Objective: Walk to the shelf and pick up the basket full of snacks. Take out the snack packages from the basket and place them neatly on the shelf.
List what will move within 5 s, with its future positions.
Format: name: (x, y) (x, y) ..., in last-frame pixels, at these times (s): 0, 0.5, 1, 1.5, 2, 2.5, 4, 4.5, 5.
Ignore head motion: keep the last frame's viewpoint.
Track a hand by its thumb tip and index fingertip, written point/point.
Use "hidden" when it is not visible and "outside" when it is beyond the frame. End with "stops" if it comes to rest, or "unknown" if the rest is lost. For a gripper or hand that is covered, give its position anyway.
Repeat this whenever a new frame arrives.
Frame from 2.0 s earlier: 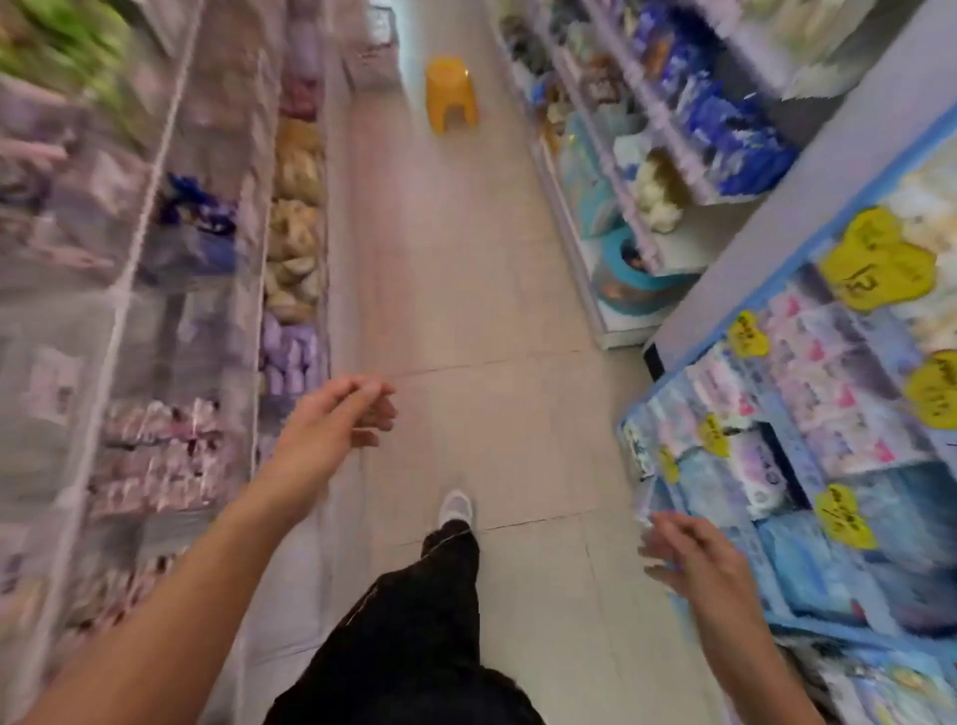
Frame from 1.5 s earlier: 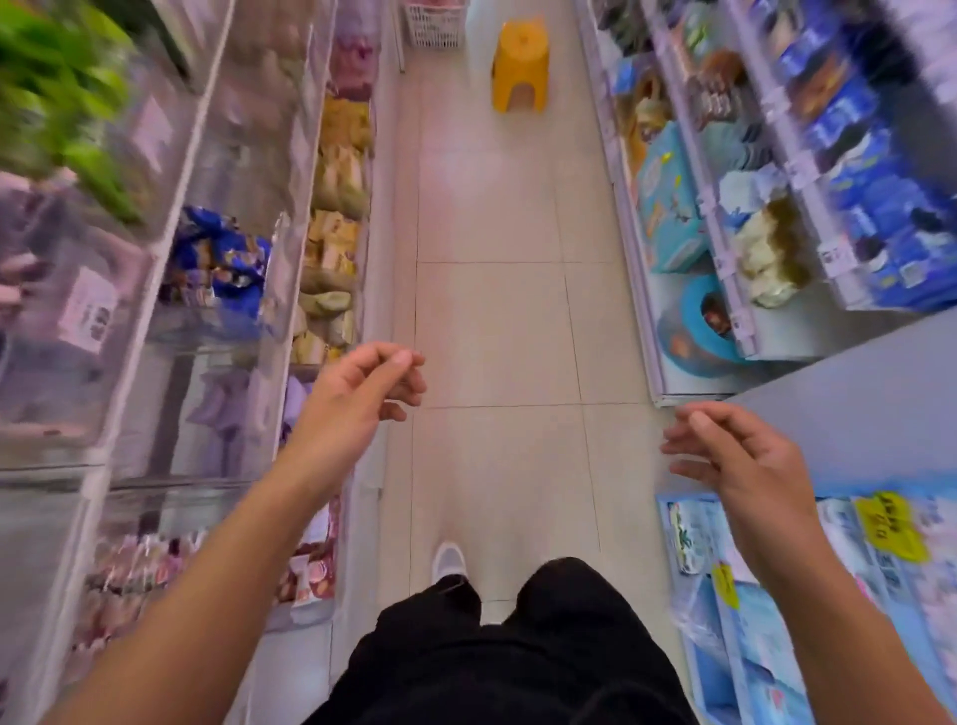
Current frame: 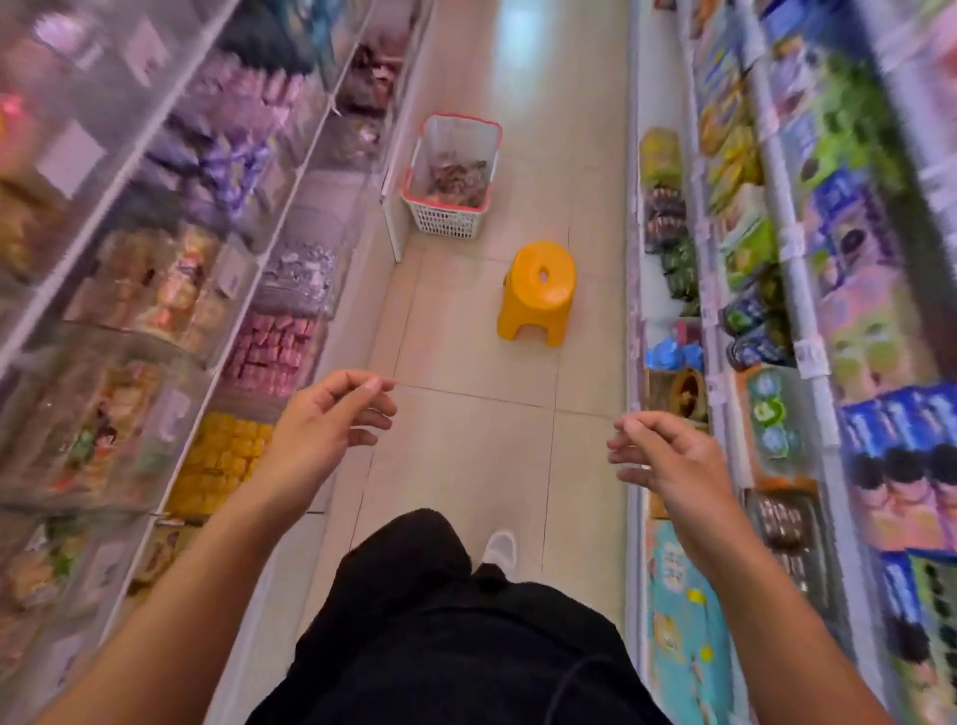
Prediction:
white shopping basket with orange handles: (452, 176) (452, 176) (452, 176) (452, 176) (452, 176) (456, 180) (431, 275) (431, 265) (431, 265)
left hand: (371, 382)/(392, 387) (416, 134)/(431, 134) (476, 35)/(489, 35) (372, 37)/(381, 32) (418, 136)/(422, 135) (420, 228)/(427, 228) (378, 320)/(386, 331) (378, 212)/(376, 217) (359, 216)/(342, 207)
right hand: (628, 422)/(614, 428) (611, 154)/(599, 153) (608, 51)/(601, 54) (483, 1)/outside (455, 130)/(451, 137) (425, 210)/(433, 219) (424, 207)/(426, 210) (391, 187)/(372, 177) (359, 182)/(353, 188)

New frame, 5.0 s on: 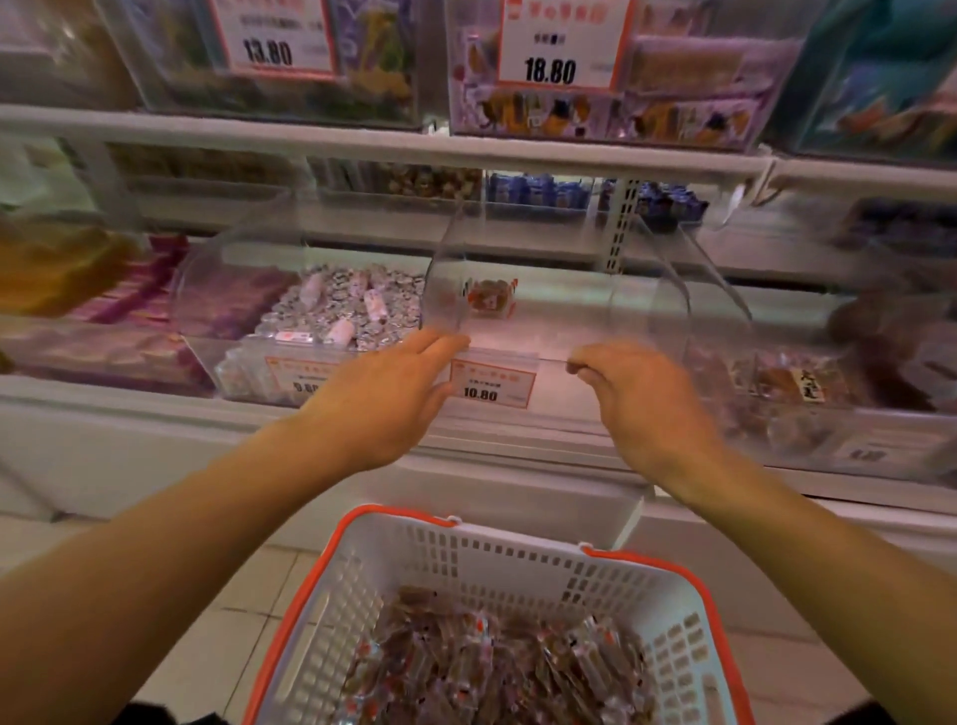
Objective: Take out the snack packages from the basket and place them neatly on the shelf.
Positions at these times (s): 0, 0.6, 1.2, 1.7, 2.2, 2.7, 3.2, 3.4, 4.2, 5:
clear plastic bin with 10.80 price tag: (553, 314) (564, 350) (553, 351) (553, 351) (553, 351) (553, 351) (553, 351) (553, 351) (553, 351) (567, 364)
bunch of clear-wrapped brown snack packets: hidden hidden hidden hidden outside outside (484, 602) (512, 623) (502, 567) (477, 331)
left hand: (456, 381)/(469, 332) (467, 406)/(459, 385) outside/(357, 717) outside/(351, 716) outside/(376, 714) (446, 705)/(451, 716) (471, 557)/(526, 607) (536, 582)/(569, 637) (527, 659)/(534, 611) (419, 360)/(401, 397)
right hand: (589, 371)/(566, 363) (591, 423)/(575, 395) outside/(556, 707) outside/(498, 718) outside (541, 722)/outside (524, 575)/(517, 560) (554, 611)/(544, 569) (513, 621)/(481, 489) (473, 360)/(484, 323)

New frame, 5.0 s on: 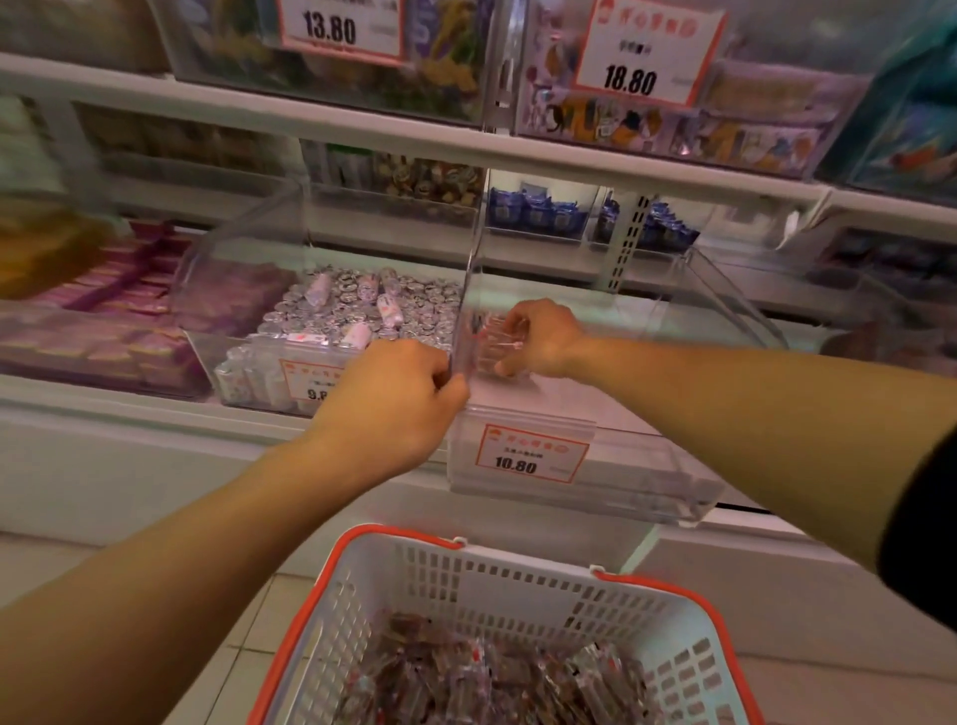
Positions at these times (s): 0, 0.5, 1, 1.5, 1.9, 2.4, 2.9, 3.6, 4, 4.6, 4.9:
clear plastic bin with 10.80 price tag: (598, 381) (597, 378) (587, 417) stops
bunch of clear-wrapped brown snack packets: hidden hidden hidden hidden hidden outside outside outside outside (538, 640) (649, 307)
left hand: (461, 371)/(439, 409) (459, 370)/(440, 408) (458, 388)/(417, 420) outside outside outside outside outside (514, 714)/(536, 714) (550, 701)/(549, 648) (470, 356)/(423, 407)
right hand: (493, 373)/(504, 335) (495, 376)/(522, 351) (528, 308)/(549, 297) outside outside outside (515, 714)/(507, 713) (516, 722)/(506, 684) (509, 722)/(496, 679) (541, 707)/(531, 640) (638, 326)/(644, 284)

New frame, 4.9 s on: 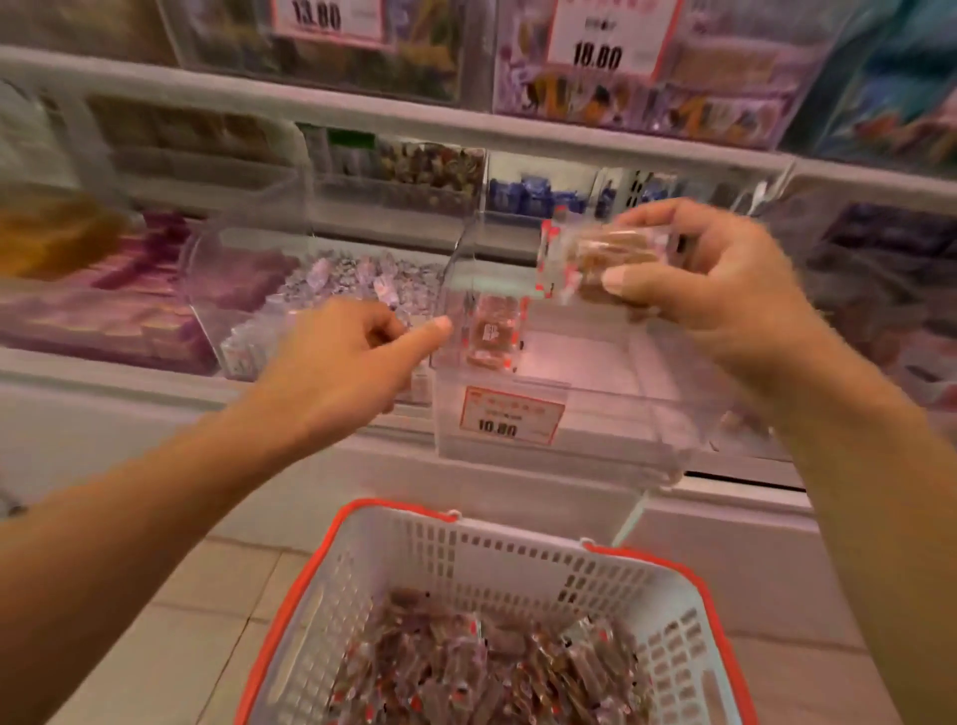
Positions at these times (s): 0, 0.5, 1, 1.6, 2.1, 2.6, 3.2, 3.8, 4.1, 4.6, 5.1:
bunch of clear-wrapped brown snack packets: (601, 262) (491, 355) (499, 349) (485, 341) stops
bunch of clear-wrapped brown snack packets: hidden hidden hidden hidden hidden hidden hidden outside (467, 712) (491, 655) (488, 641)
left hand: (447, 317)/(407, 369) (441, 344)/(428, 366) (455, 346)/(439, 369) (437, 344)/(429, 364) (451, 340)/(426, 352) (404, 660)/(389, 647) outside (440, 705)/(455, 714) (481, 679)/(500, 702) (477, 636)/(500, 644) (473, 616)/(498, 626)
right hand: (597, 283)/(603, 245) (495, 384)/(495, 366) (501, 372)/(504, 351) (483, 355)/(481, 342) (472, 329)/(489, 272) outside/(470, 703) outside outside (478, 720)/(497, 667) (500, 662)/(499, 621) (487, 662)/(486, 589)

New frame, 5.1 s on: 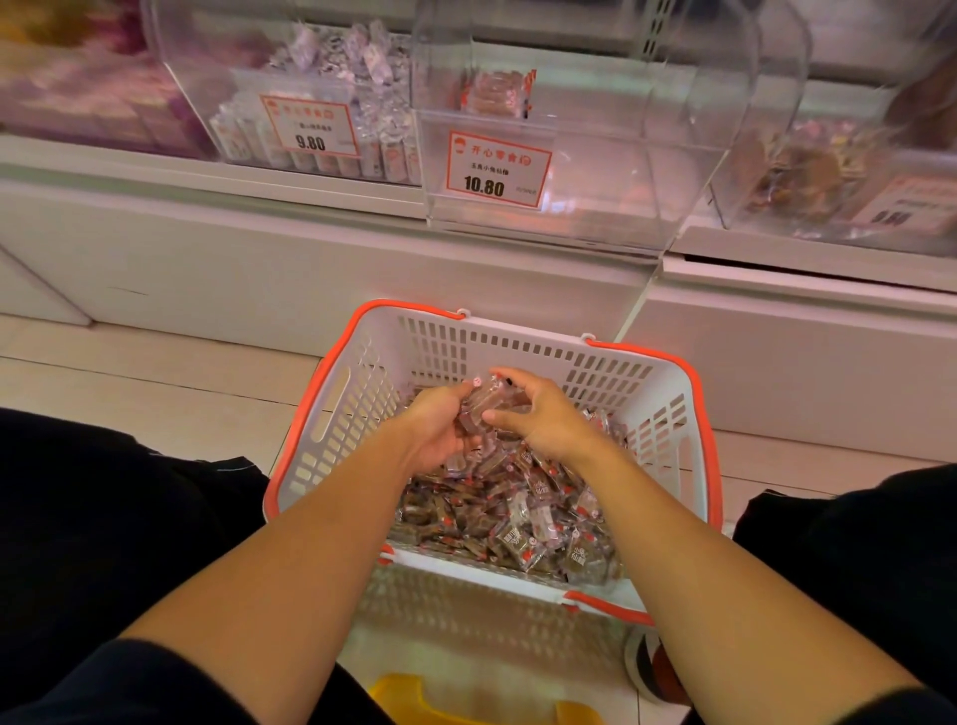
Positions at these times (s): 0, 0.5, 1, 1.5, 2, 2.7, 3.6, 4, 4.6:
clear plastic bin with 10.80 price tag: (571, 127) (571, 127) (571, 127) (571, 127) (592, 126) (565, 172) stops
bunch of clear-wrapped brown snack packets: (487, 404) (485, 387) (481, 367) outside (474, 117) (479, 115) (490, 109) stops
left hand: (475, 385)/(497, 395) (463, 365)/(483, 374) (454, 330)/(485, 348) outside/(405, 26) (425, 91)/(407, 120) (405, 6)/(388, 110) (451, 521)/(424, 475) (432, 485)/(421, 480) (442, 505)/(439, 490)
right hand: (485, 415)/(488, 366) (478, 391)/(479, 359) (485, 380)/(489, 348) outside (478, 157)/(480, 119) (490, 111)/(505, 76) (509, 558)/(535, 530) (519, 525)/(528, 505) (517, 526)/(533, 528)

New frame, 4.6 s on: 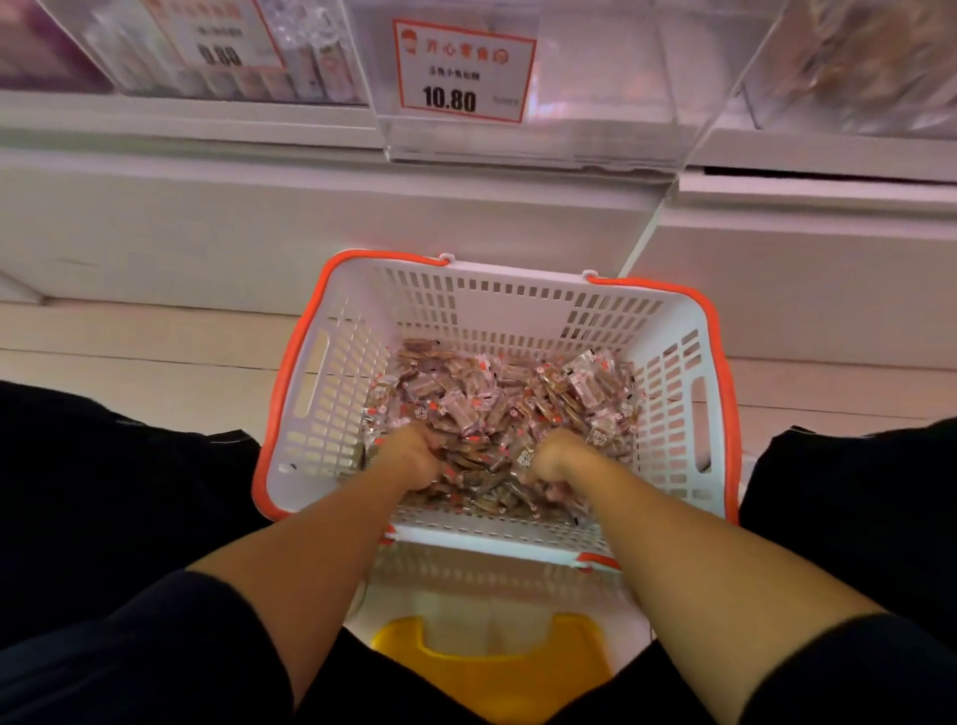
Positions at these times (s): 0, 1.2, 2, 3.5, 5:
clear plastic bin with 10.80 price tag: (546, 78) (546, 78) (546, 78) (546, 78) outside
bunch of clear-wrapped brown snack packets: (486, 463) (495, 393) (501, 392) (499, 336) (435, 34)
left hand: (444, 465)/(439, 450) (465, 387)/(468, 384) (486, 390)/(495, 395) (476, 291)/(491, 307) outside
right hand: (523, 480)/(540, 480) (515, 396)/(513, 392) (511, 385)/(508, 364) (483, 356)/(509, 287) (442, 62)/(457, 36)

